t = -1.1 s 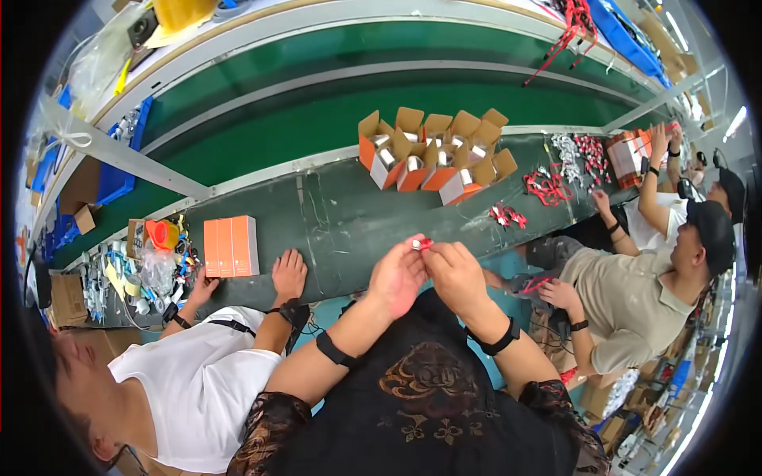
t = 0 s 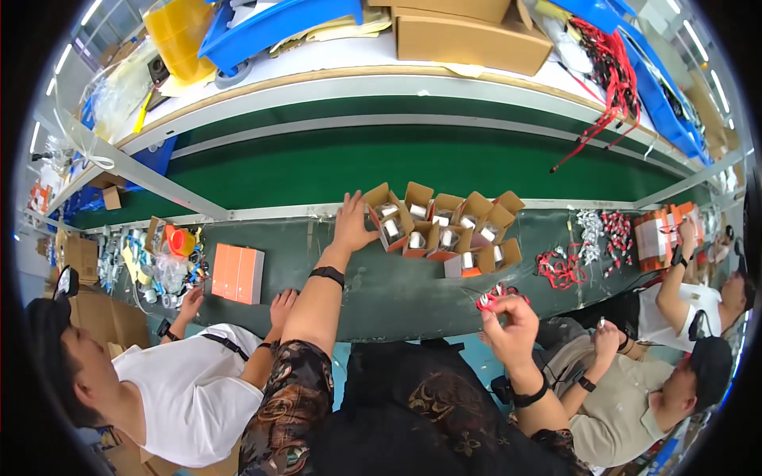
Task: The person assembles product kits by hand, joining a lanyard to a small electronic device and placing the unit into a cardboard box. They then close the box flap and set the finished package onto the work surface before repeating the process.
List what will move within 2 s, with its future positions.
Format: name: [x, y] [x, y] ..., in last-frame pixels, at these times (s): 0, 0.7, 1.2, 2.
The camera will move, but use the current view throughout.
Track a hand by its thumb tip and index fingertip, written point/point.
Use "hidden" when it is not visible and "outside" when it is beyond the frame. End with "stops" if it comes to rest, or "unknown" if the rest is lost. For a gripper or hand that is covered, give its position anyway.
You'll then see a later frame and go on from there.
red lanyard with small device: [487, 303] [469, 454] hidden hidden
orange and white cardboard box: [394, 230] [352, 253] [378, 303] [436, 352]
left hand: [373, 228]/[360, 193] [358, 268]/[343, 240] [379, 322]/[366, 281] [435, 331]/[417, 278]
right hand: [482, 310]/[492, 310] [436, 414]/[455, 421] [409, 335]/[411, 310] [451, 314]/[456, 308]

